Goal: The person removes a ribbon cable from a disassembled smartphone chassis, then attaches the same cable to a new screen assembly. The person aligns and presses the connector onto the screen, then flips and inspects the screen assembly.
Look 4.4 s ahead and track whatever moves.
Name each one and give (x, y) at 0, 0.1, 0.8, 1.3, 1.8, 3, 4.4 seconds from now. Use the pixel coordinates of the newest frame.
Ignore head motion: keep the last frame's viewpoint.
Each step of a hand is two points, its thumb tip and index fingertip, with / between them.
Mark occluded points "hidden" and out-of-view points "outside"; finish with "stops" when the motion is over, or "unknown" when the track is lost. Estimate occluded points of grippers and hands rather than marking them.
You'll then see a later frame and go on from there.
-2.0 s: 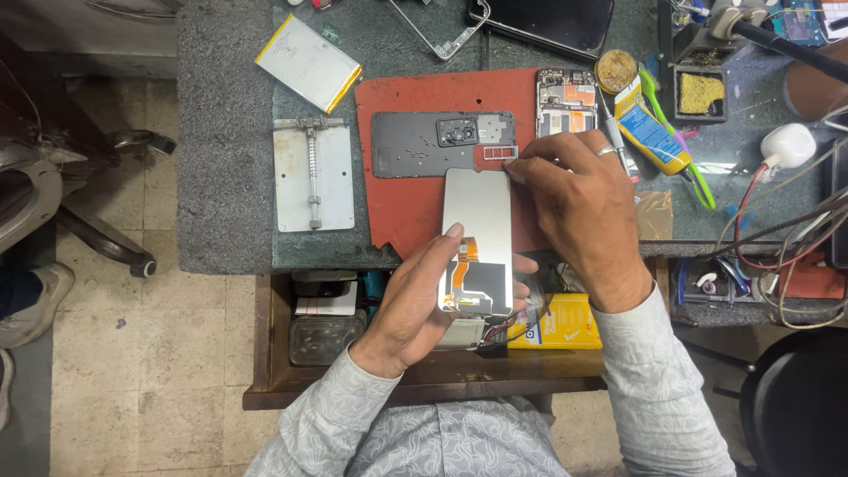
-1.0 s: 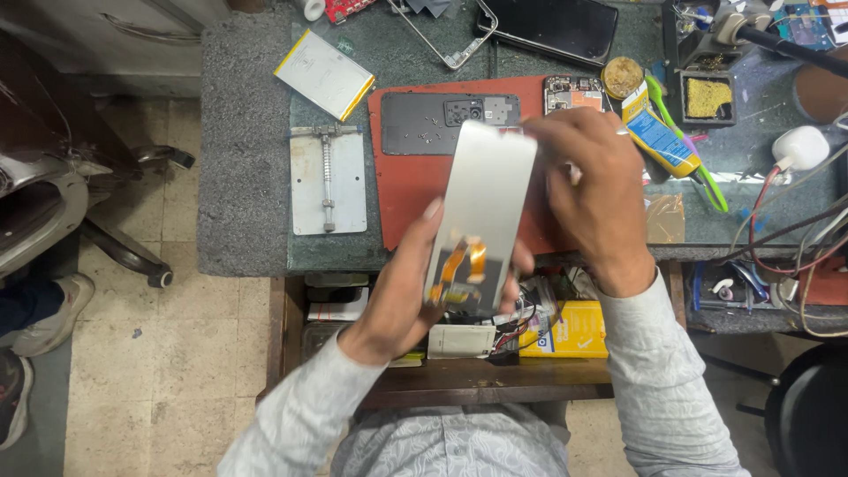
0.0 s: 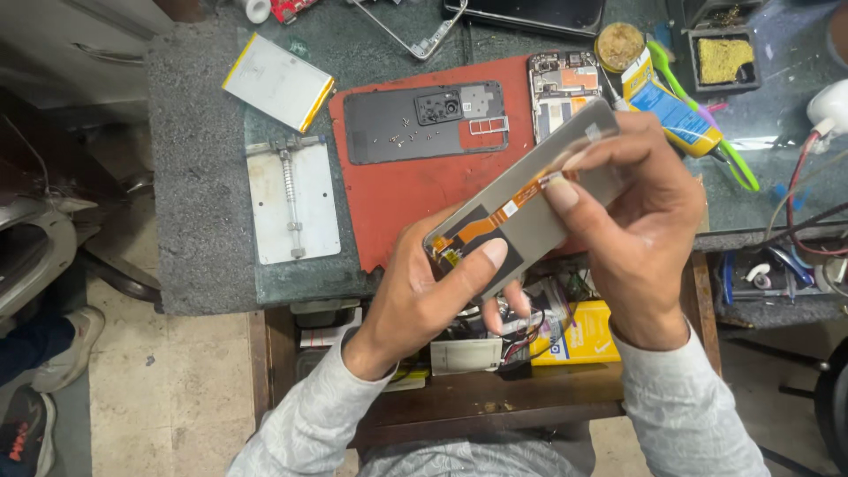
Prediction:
phone screen assembly with orange ribbon cable: (523, 201) (519, 204) (505, 230) (498, 248) (495, 255) (476, 258) (456, 218)
left hand: (491, 249)/(524, 227) (496, 241)/(517, 243) (486, 235)/(483, 233) (483, 247)/(478, 242) (483, 252)/(483, 245) (481, 254)/(476, 246) (431, 212)/(428, 193)
right hand: (557, 186)/(580, 178) (552, 204)/(572, 187) (548, 231)/(550, 201) (524, 259)/(528, 236) (517, 256)/(526, 235) (526, 277)/(525, 236) (520, 255)/(527, 184)

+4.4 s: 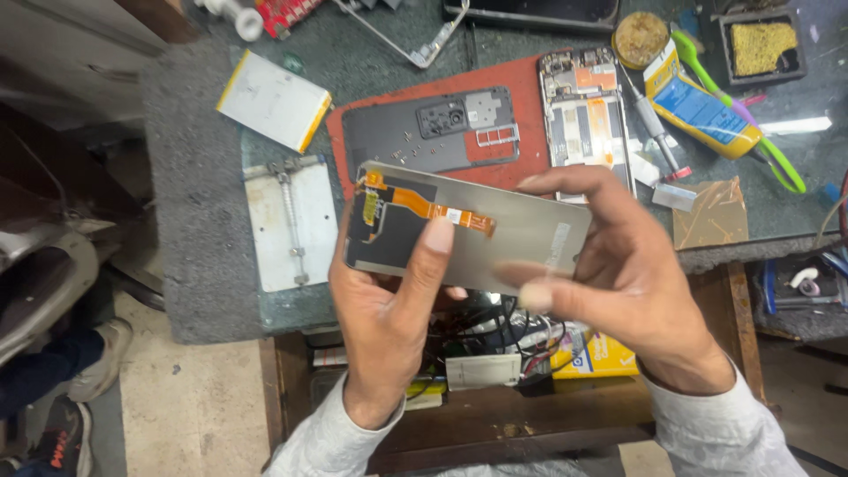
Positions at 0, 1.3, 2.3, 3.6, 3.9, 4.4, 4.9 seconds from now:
phone screen assembly with orange ribbon cable: (466, 232) (572, 198) (587, 205) (582, 209) (562, 225) (565, 225) (498, 234)
left hand: (440, 229)/(436, 207) (503, 266)/(501, 230) (497, 275)/(501, 237) (514, 274)/(517, 248) (526, 284)/(528, 235) (523, 289)/(532, 229) (438, 216)/(399, 149)
right hand: (537, 269)/(542, 191) (538, 294)/(539, 278) (535, 311)/(515, 307) (553, 272)/(577, 238) (565, 212)/(659, 150) (574, 206)/(656, 113) (591, 231)/(583, 183)

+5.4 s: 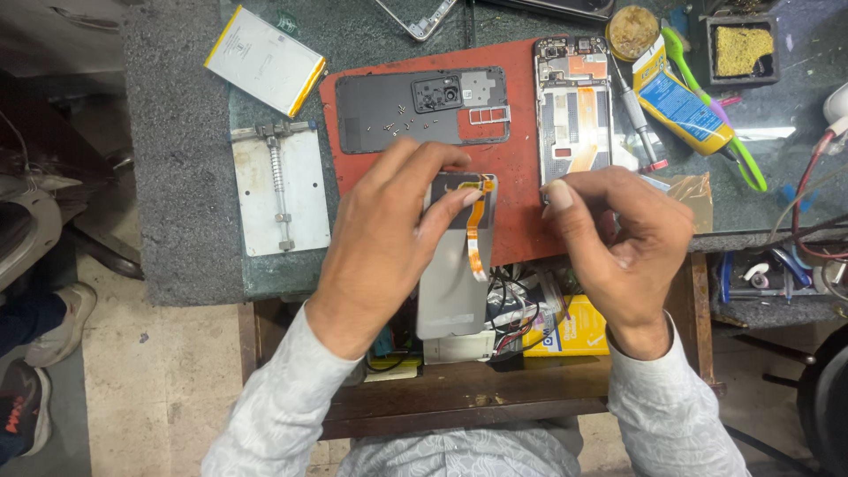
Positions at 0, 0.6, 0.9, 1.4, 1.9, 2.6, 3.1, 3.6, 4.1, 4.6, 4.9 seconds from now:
phone screen assembly with orange ribbon cable: (456, 256) (462, 261) (463, 268) (469, 284) (475, 290) (470, 290) (470, 293) (468, 292) (463, 287) (460, 280) (465, 278)
left hand: (473, 196)/(459, 155) (454, 277)/(463, 240) (443, 295)/(468, 259) (458, 310)/(469, 279) (456, 325)/(469, 291) (454, 312)/(474, 283) (457, 314)/(477, 283) (456, 311)/(475, 285) (448, 307)/(476, 271) (444, 301)/(467, 258) (440, 305)/(459, 260)
right hand: (560, 187)/(559, 196) (533, 251)/(514, 228) (529, 277)/(506, 246) (520, 304)/(503, 276) (510, 312)/(500, 284) (512, 304)/(504, 288) (500, 317)/(499, 295) (501, 315)/(497, 289) (512, 299)/(498, 284) (516, 299)/(497, 274) (515, 292)/(504, 269)

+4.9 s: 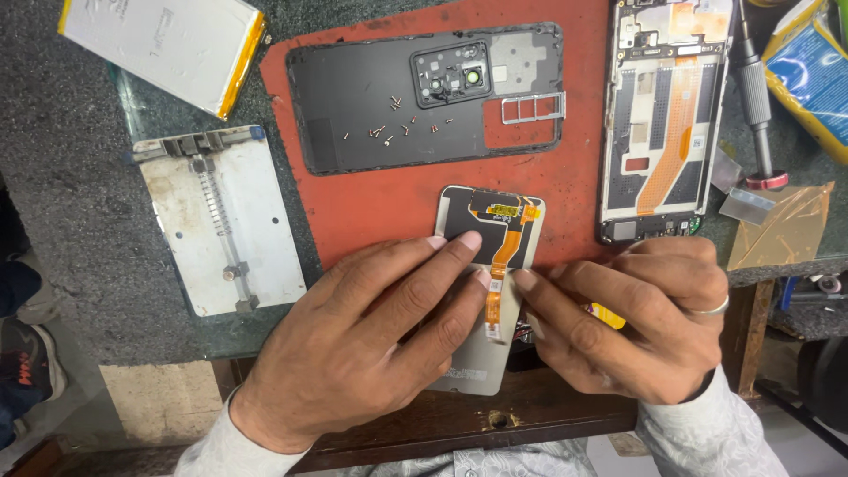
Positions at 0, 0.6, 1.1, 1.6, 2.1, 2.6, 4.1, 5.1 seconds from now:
phone screen assembly with orange ribbon cable: (480, 289) (474, 253) (576, 342) (604, 247) (522, 153) (500, 150) (588, 218) (593, 221)
left hand: (449, 322)/(474, 275) (433, 271)/(467, 221) (527, 336)/(539, 250) (577, 317)/(608, 208) (529, 230)/(531, 149) (481, 245)/(507, 159) (523, 309)/(556, 180) (525, 312)/(550, 187)
right hand: (537, 296)/(528, 281) (493, 337)/(529, 281) (664, 289)/(661, 230) (717, 123)/(673, 59) (655, 177)/(690, 64) (541, 224)/(580, 122) (560, 287)/(681, 132) (558, 287)/(679, 138)

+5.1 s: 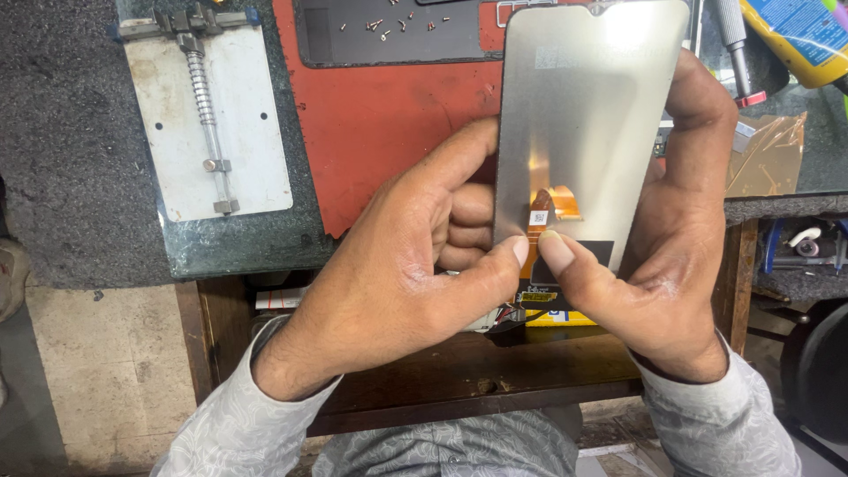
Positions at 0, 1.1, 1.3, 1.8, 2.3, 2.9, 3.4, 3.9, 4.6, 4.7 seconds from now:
right hand: (549, 234)/(662, 70) (561, 244)/(620, 83) (566, 244)/(624, 80) (568, 245)/(621, 75) (563, 244)/(619, 76) (562, 244)/(615, 94) (562, 244)/(618, 90) (559, 241)/(606, 90) (555, 242)/(613, 90) (556, 244)/(613, 92)

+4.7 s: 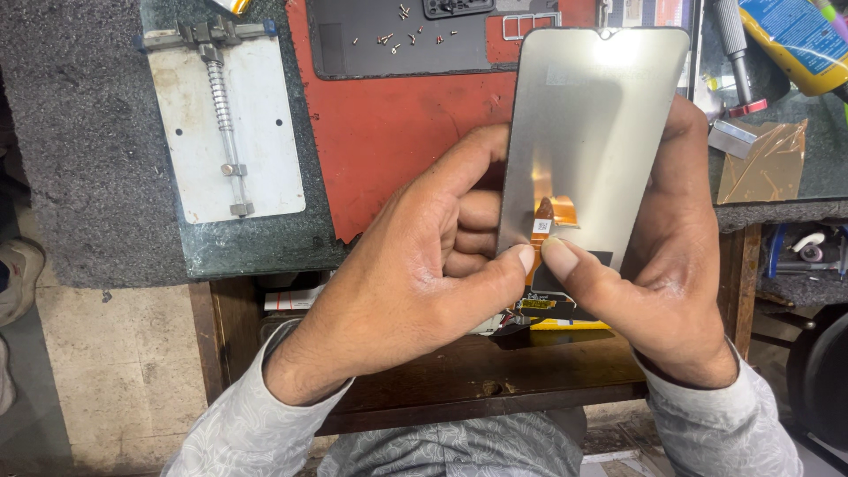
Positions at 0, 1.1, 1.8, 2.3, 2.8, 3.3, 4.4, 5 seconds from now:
right hand: (560, 247)/(617, 99) (560, 246)/(611, 104) (561, 244)/(603, 97) stops

